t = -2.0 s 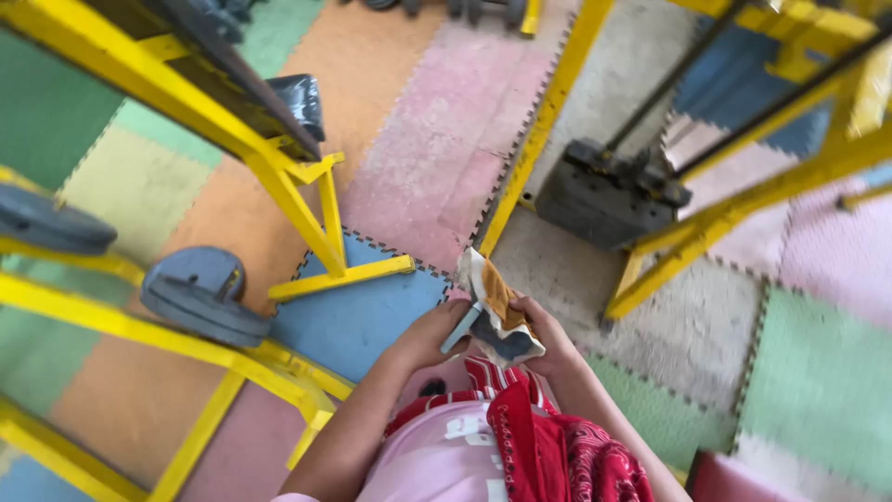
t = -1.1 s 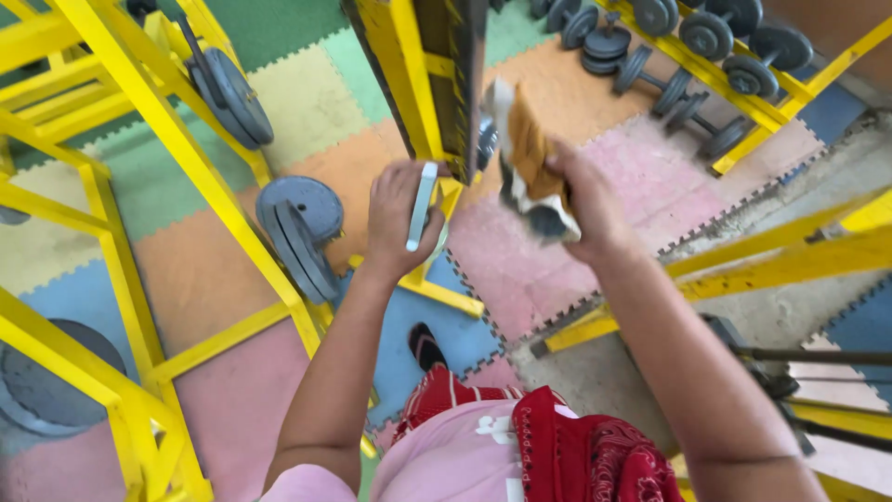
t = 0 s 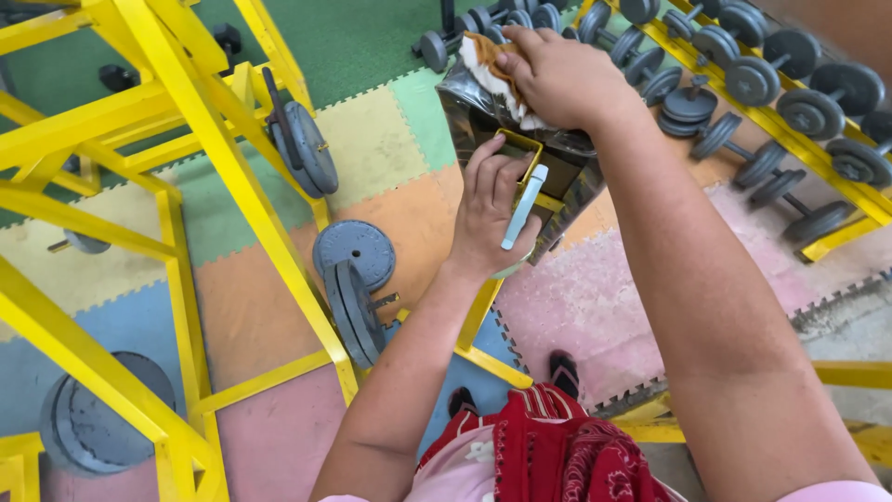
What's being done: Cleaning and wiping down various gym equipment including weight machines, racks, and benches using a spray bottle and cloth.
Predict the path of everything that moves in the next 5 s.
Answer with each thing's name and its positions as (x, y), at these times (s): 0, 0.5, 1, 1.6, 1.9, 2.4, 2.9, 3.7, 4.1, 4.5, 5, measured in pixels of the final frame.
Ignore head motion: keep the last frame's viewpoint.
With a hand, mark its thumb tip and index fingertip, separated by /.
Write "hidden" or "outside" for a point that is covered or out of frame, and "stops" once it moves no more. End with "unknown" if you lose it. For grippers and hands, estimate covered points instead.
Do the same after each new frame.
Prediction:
spray bottle with light blue trigger head: (521, 215) (527, 224) (544, 214) (540, 223) (539, 216) (539, 223) (545, 210) (550, 202) (544, 208) (527, 230) (535, 225)
orange and white cleaning cloth: (495, 72) (570, 125) (480, 109) (589, 118) (539, 100) (601, 122) (635, 137) (624, 122) (608, 102) (597, 129) (598, 202)
left hand: (528, 215)/(531, 160) (541, 213)/(514, 170) (557, 206)/(528, 169) (556, 205)/(529, 170) (549, 210)/(530, 169) (548, 212)/(532, 169) (550, 207)/(534, 167) (553, 200)/(533, 164) (549, 203)/(530, 164) (542, 221)/(514, 162) (542, 223)/(538, 171)
right hand: (505, 58)/(510, 36) (600, 162)/(555, 133) (491, 121)/(449, 89) (560, 165)/(540, 127) (519, 101)/(551, 62) (591, 171)/(589, 133) (637, 180)/(651, 136) (657, 128)/(624, 104) (632, 62)/(598, 65) (562, 169)/(548, 133) (575, 238)/(554, 212)

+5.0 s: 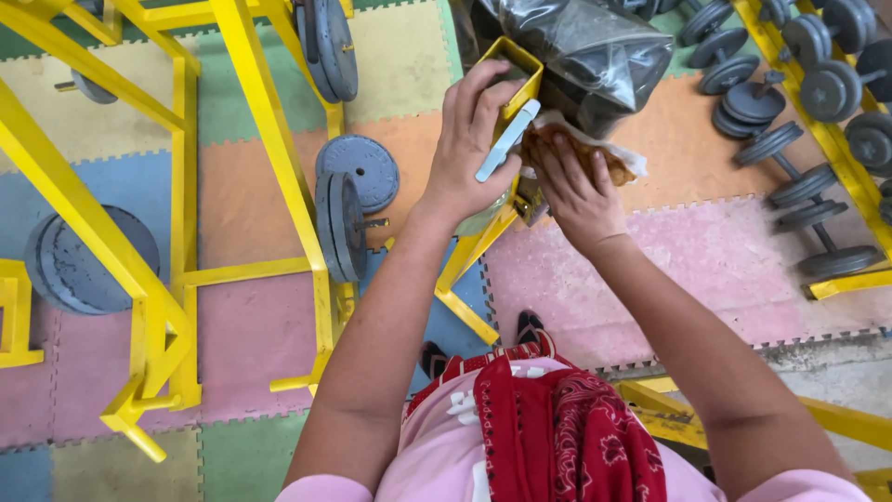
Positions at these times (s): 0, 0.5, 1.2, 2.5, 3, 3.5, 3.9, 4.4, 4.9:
spray bottle with light blue trigger head: (502, 151) (508, 146) (514, 141) (520, 136) (515, 144) (527, 138) (536, 135) stops
orange and white cleaning cloth: (588, 153) (585, 157) (564, 185) (651, 108) (604, 146) (660, 42) (629, 75) outside (642, 13)
left hand: (512, 153)/(517, 86) (515, 148)/(519, 85) (523, 147)/(523, 82) (529, 133)/(526, 77) (520, 143)/(521, 80) (532, 138)/(520, 80) (538, 127)/(523, 70) stops
right hand: (554, 187)/(539, 154) (558, 189)/(540, 159) (549, 207)/(532, 181) (674, 100)/(650, 95) (631, 126)/(627, 103) outside (626, 27)/(579, 44) outside outside

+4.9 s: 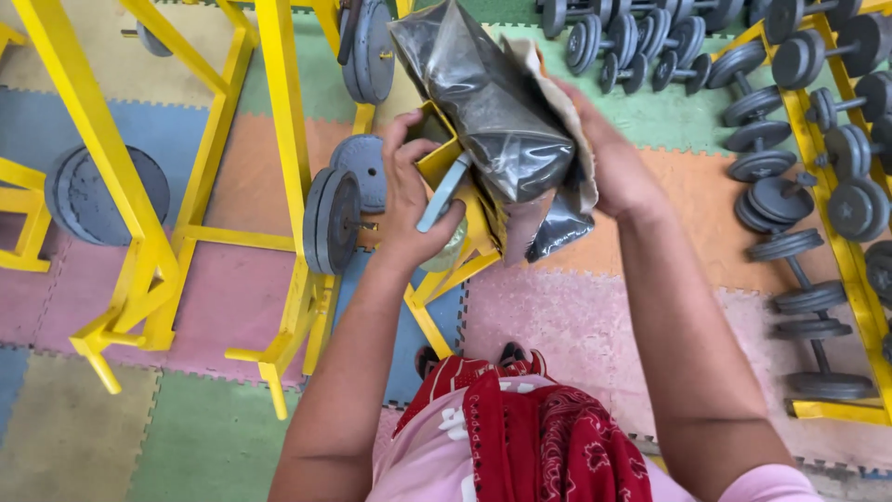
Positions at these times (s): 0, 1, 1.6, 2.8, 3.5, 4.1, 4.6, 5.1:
spray bottle with light blue trigger head: (443, 202) (442, 214) (552, 232) (607, 165) (604, 165) (600, 186) (570, 192) (565, 195)
orange and white cleaning cloth: (564, 119) (430, 51) (494, 122) (564, 246) (537, 182) (508, 197) (496, 187) (547, 196)
left hand: (459, 198)/(433, 146) (457, 216)/(435, 132) (559, 236)/(563, 159) (616, 158)/(581, 127) (610, 155)/(579, 129) (590, 171)/(561, 166) (564, 184)/(543, 178) (563, 189)/(540, 183)
right hand: (562, 102)/(536, 74) (434, 41)/(411, 11) (474, 85)/(447, 96) (542, 190)/(523, 180) (540, 185)/(519, 171) (513, 184)/(496, 182) (497, 177)/(481, 175) (552, 200)/(540, 187)

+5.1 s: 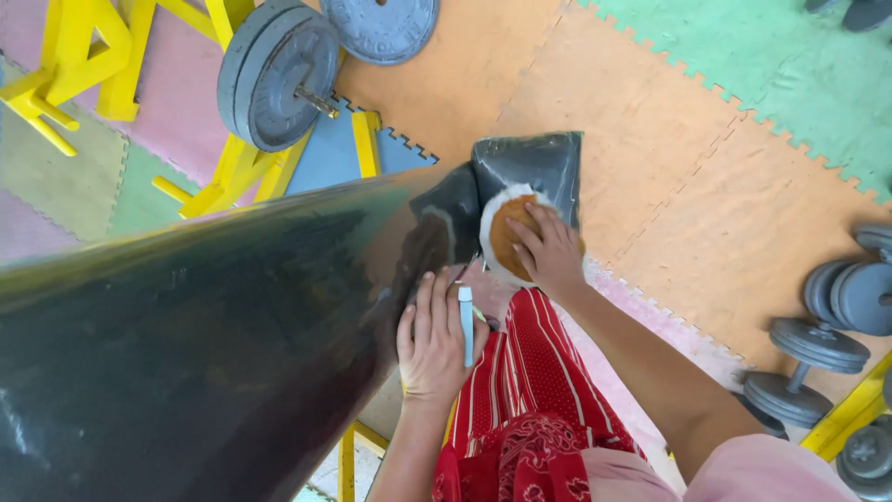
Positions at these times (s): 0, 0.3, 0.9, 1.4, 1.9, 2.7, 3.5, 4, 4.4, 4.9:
spray bottle with light blue trigger head: (467, 326) (467, 325) (464, 321) (467, 332) (490, 394) (743, 399) outside outside outside outside
orange and white cleaning cloth: (516, 233) (528, 215) (519, 179) (514, 290) (543, 376) (805, 383) outside outside outside outside
left hand: (474, 313)/(450, 284) (469, 310)/(446, 284) (467, 306)/(445, 280) (472, 331)/(459, 294) (492, 407)/(510, 374) (760, 416)/(763, 382) outside outside outside outside
right hand: (517, 243)/(515, 216) (508, 250)/(494, 216) (495, 209)/(483, 176) (520, 284)/(515, 273) (575, 381)/(543, 358) (855, 379)/(803, 354) outside outside outside outside

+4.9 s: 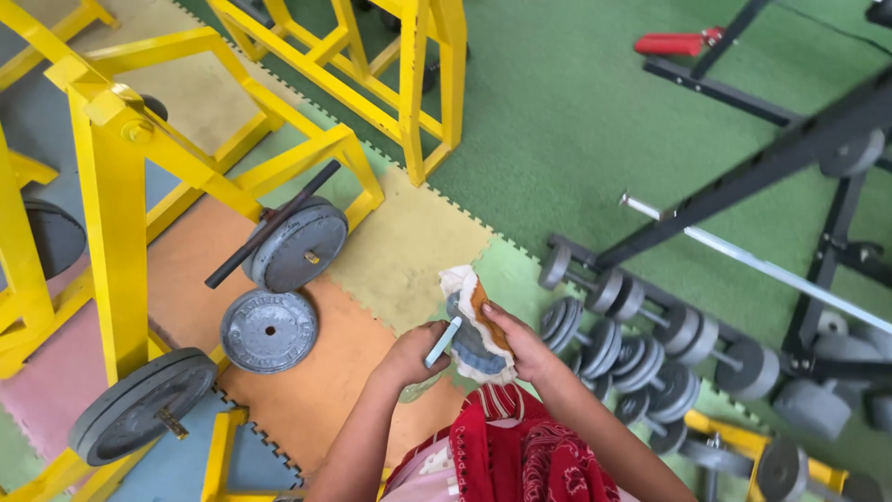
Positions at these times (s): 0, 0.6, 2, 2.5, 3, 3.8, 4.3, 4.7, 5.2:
spray bottle with light blue trigger head: (440, 344) (456, 229) outside outside outside outside outside stops
orange and white cleaning cloth: (477, 325) (485, 203) outside outside outside outside outside outside outside
left hand: (447, 360)/(447, 339) (466, 240)/(462, 221) outside outside outside outside outside outside outside
right hand: (488, 308)/(469, 307) (495, 184)/(477, 191) outside outside outside outside outside outside outside

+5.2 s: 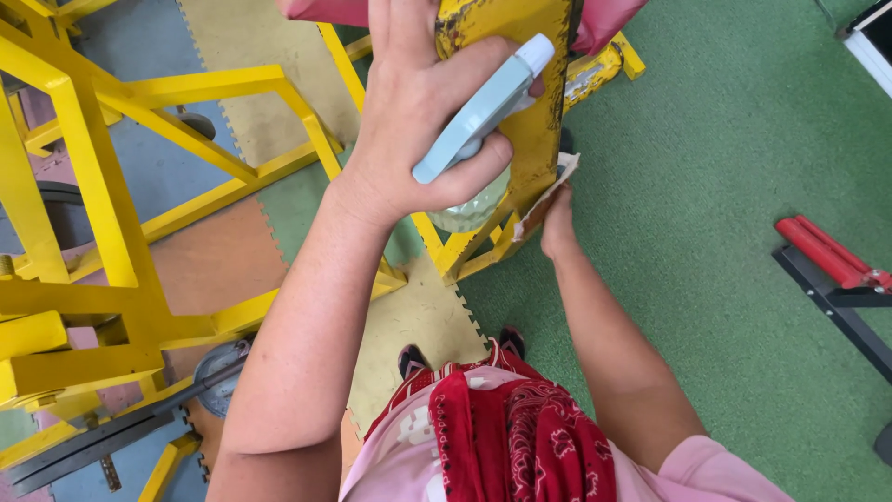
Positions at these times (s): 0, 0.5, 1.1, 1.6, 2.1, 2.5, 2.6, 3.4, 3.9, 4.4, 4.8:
spray bottle with light blue trigger head: (478, 131) (485, 128) (483, 141) (353, 259) (349, 298) (352, 309) (355, 307) (392, 300) (486, 296) (609, 289) (659, 269)
orange and white cleaning cloth: (546, 195) (552, 185) (470, 268) (471, 183) (476, 230) (462, 247) (462, 251) (472, 221) (510, 272) (634, 277) (685, 267)
left hand: (498, 157)/(517, 77) (498, 150)/(526, 66) (483, 167)/(503, 88) (363, 264)/(364, 235) (359, 301)/(347, 273) (362, 310)/(354, 287) (364, 307)/(357, 286) (394, 311)/(400, 285) (481, 307)/(492, 286) (608, 300)/(617, 285) (653, 285)/(671, 260)
right hand: (566, 180)/(545, 171) (555, 150)/(525, 122) (487, 231)/(467, 232) (468, 220)/(446, 197) (467, 241)/(455, 230) (448, 264)/(439, 253) (448, 269)/(439, 257) (467, 242)/(455, 224) (531, 277)/(528, 263) (670, 282)/(640, 277) (720, 281)/(690, 268)

